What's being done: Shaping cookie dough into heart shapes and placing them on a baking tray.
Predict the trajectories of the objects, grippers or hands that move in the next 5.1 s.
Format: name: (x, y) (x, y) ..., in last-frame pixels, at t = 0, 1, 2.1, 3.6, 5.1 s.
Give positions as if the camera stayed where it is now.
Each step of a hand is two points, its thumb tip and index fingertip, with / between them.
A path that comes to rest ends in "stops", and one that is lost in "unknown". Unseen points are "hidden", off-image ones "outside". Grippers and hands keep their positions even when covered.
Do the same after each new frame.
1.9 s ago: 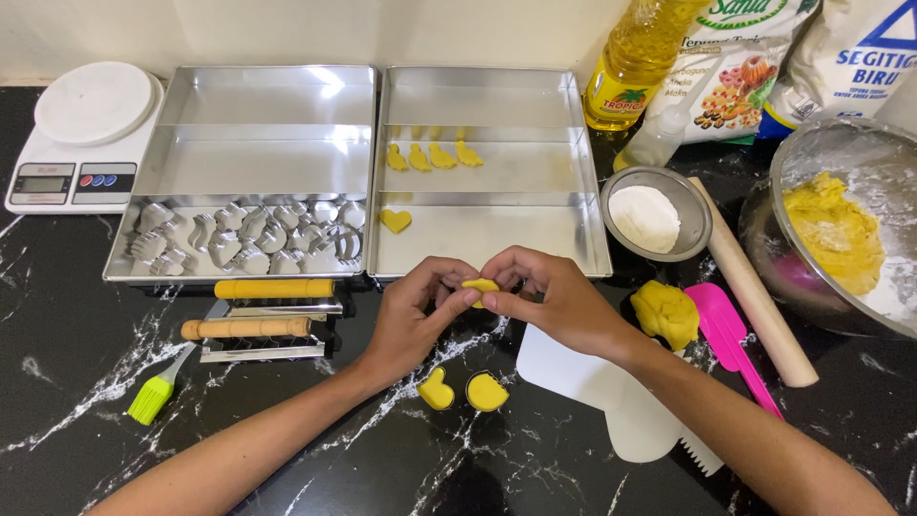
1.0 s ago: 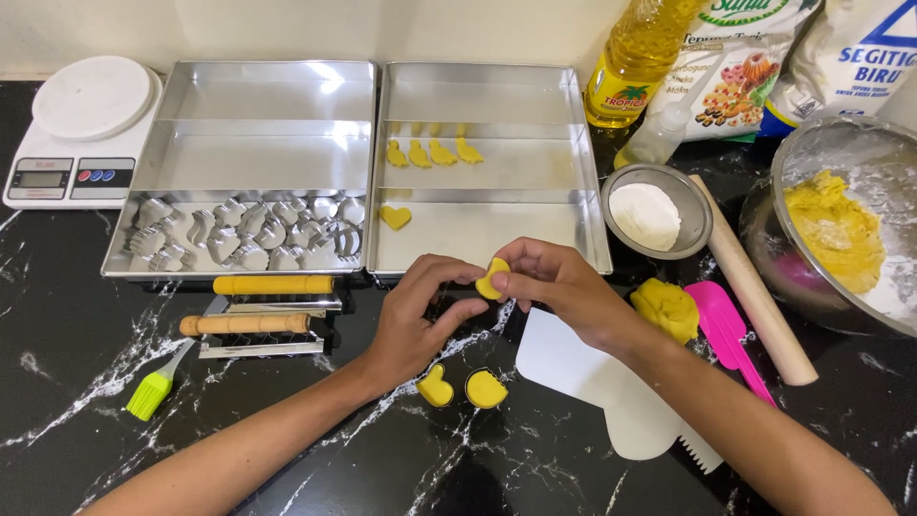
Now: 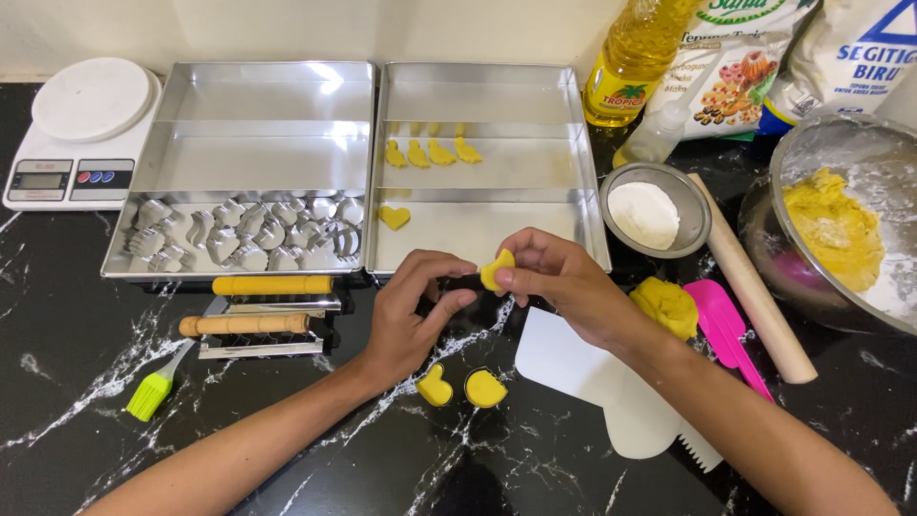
yellow crescent-shaped dough piece: (496, 271) (499, 277) (497, 284) (482, 287) (488, 300)
left hand: (469, 296)/(467, 267) (470, 302)/(484, 270) (485, 320)/(485, 272) (477, 303)/(480, 267) (479, 311)/(481, 281)
right hand: (500, 278)/(497, 269) (503, 281)/(498, 256) (501, 287)/(503, 254) (501, 286)/(497, 256) (497, 302)/(493, 267)

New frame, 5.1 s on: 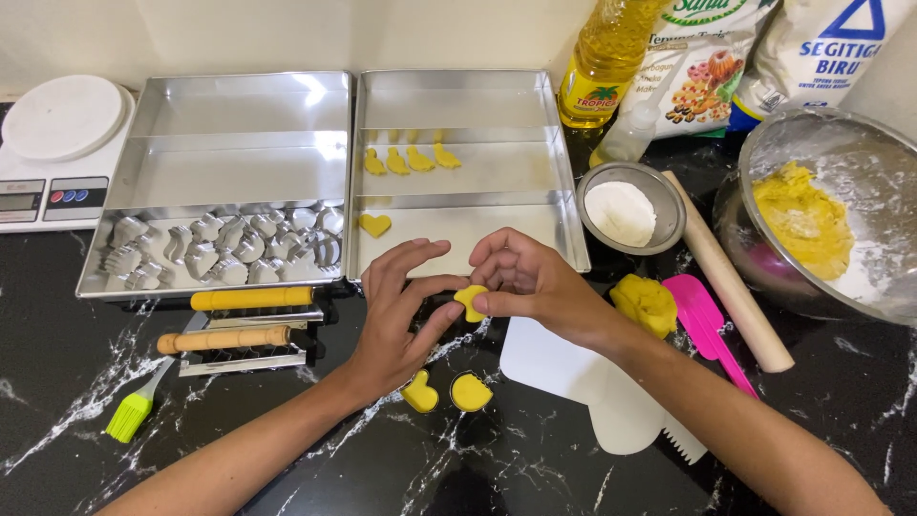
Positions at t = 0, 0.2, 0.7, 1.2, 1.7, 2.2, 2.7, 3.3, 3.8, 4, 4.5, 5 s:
yellow crescent-shaped dough piece: (470, 302) (471, 305) (471, 306) (470, 306) (473, 286) (471, 278) (427, 242) (400, 235) (380, 245) (375, 250) (370, 252) (369, 253)
left hand: (461, 313)/(462, 284) (461, 312)/(460, 286) (460, 311)/(457, 289) (457, 307)/(451, 289) (461, 318)/(456, 280) (452, 305)/(442, 279) (376, 243)/(372, 219) (376, 279)/(371, 227) (361, 294)/(370, 214) (361, 298)/(369, 216) (362, 297)/(366, 217) (366, 297)/(363, 234)
right hand: (478, 303)/(474, 270) (477, 305)/(473, 271) (478, 307)/(474, 272) (479, 307)/(475, 273) (487, 292)/(484, 254) (487, 286)/(486, 253) (439, 247)/(447, 228) (409, 233)/(417, 220) (390, 243)/(398, 228) (386, 246)/(396, 230) (379, 251)/(384, 242) (384, 274)/(390, 241)

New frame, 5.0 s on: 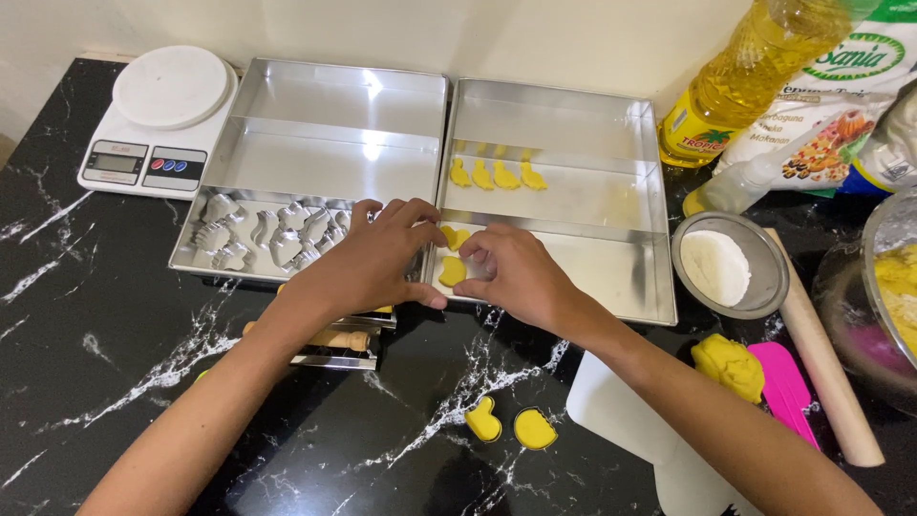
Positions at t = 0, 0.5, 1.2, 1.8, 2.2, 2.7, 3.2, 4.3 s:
teardrop-shaped metal cookie cutter: (534, 429) (534, 429) (534, 429) (534, 429) (535, 424) (553, 408) (553, 347) (553, 347)
left hand: (439, 313)/(441, 247) (450, 299)/(443, 276) (527, 353)/(505, 342) (532, 389)/(534, 374) (516, 360)/(524, 343) (517, 361)/(520, 341) (522, 383)/(522, 368) (522, 391)/(529, 358)
right hand: (457, 291)/(466, 257) (476, 290)/(478, 260) (602, 305)/(589, 297) (576, 426)/(560, 383) (553, 458)/(528, 403) (563, 439)/(541, 388) (591, 368)/(593, 330) (604, 397)/(616, 356)

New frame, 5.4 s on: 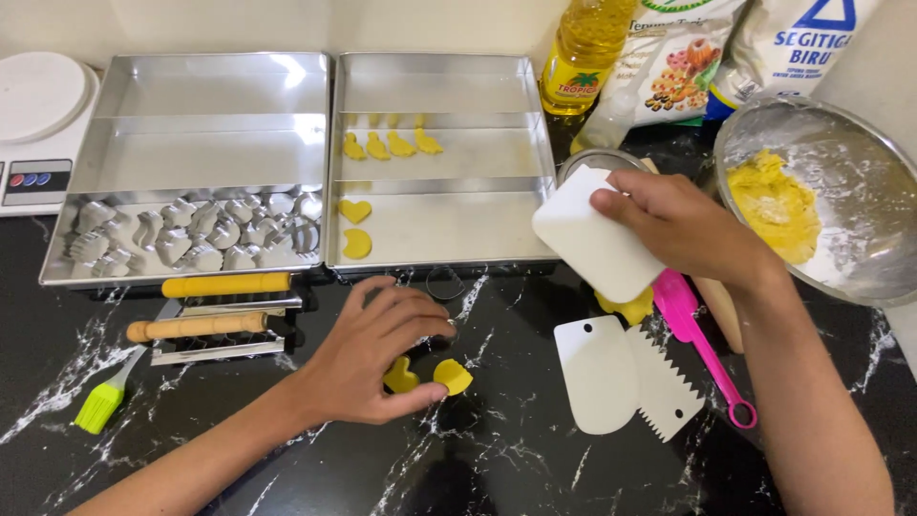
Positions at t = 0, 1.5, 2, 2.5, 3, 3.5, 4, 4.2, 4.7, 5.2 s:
white rectangular dough scraper: (599, 234) (579, 229) (677, 194) (687, 186) (657, 179) (640, 178) (640, 180) (658, 174) (668, 196) (674, 195)
left hand: (446, 392)/(447, 334) (484, 276)/(480, 273) (493, 263)/(481, 261) (558, 254)/(570, 204) (567, 259)/(574, 205) stops
right hand: (595, 201)/(607, 219) (566, 226)/(568, 215) (655, 188)/(667, 180) (645, 170)/(652, 162) (626, 162)/(629, 158) (616, 166)/(620, 156) (616, 168)/(620, 164) (631, 159)/(636, 149) (631, 191)/(650, 173) (630, 188)/(647, 171)

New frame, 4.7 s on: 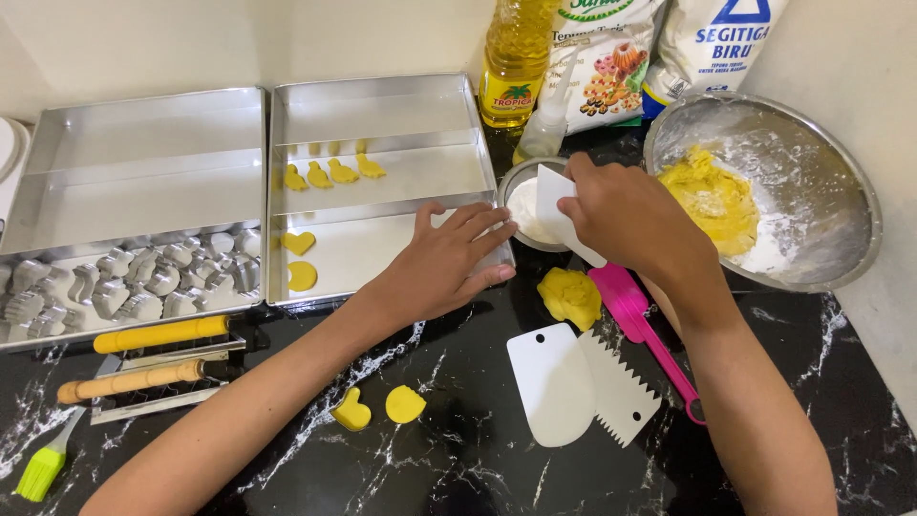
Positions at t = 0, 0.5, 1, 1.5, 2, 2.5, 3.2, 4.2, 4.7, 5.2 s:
white rectangular dough scraper: (569, 212) (566, 213) (569, 216) (541, 263) (484, 357) (479, 365) (476, 356) (459, 371) (458, 374) (452, 361)
left hand: (508, 275)/(511, 228) (508, 278)/(511, 223) (509, 278)/(510, 223) (452, 279)/(451, 266) (382, 400)/(386, 370) (391, 443)/(394, 378) (390, 434)/(388, 382) (389, 433)/(383, 378) (388, 436)/(381, 381) (390, 433)/(380, 370)
right hand: (563, 201)/(580, 183) (560, 199)/(575, 182) (562, 211)/(578, 191) (536, 238)/(551, 219) (472, 339)/(479, 331) (470, 350)/(481, 341) (469, 344)/(481, 332) (456, 353)/(466, 336) (455, 358)/(464, 341) (447, 342)/(458, 326)

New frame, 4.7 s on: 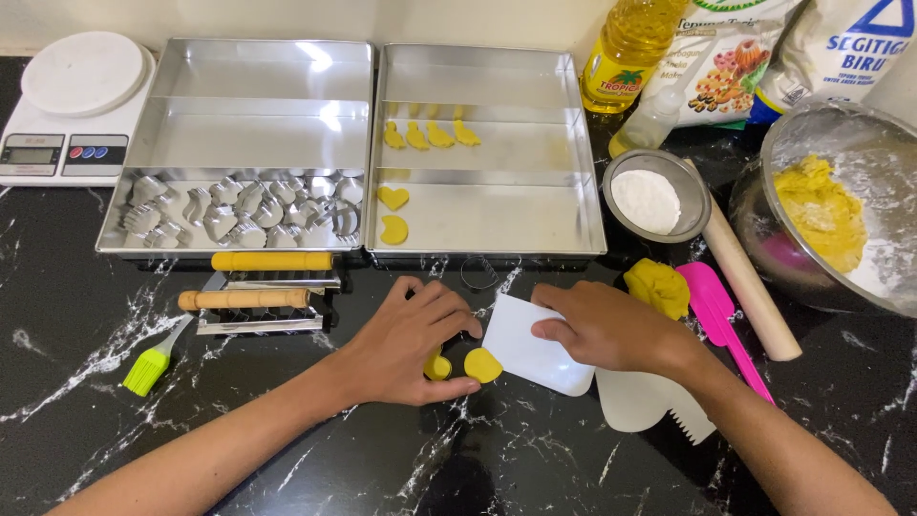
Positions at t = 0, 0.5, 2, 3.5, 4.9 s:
white rectangular dough scraper: (539, 344) (536, 330) (558, 351) (515, 320) (534, 319)
left hand: (474, 390)/(471, 338) (477, 388)/(472, 327) (481, 386)/(488, 329) (479, 386)/(472, 317) (482, 379)/(474, 360)
right hand: (540, 328)/(545, 313) (536, 311)/(544, 298) (552, 336)/(568, 329) (509, 303)/(503, 292) (529, 296)/(543, 296)

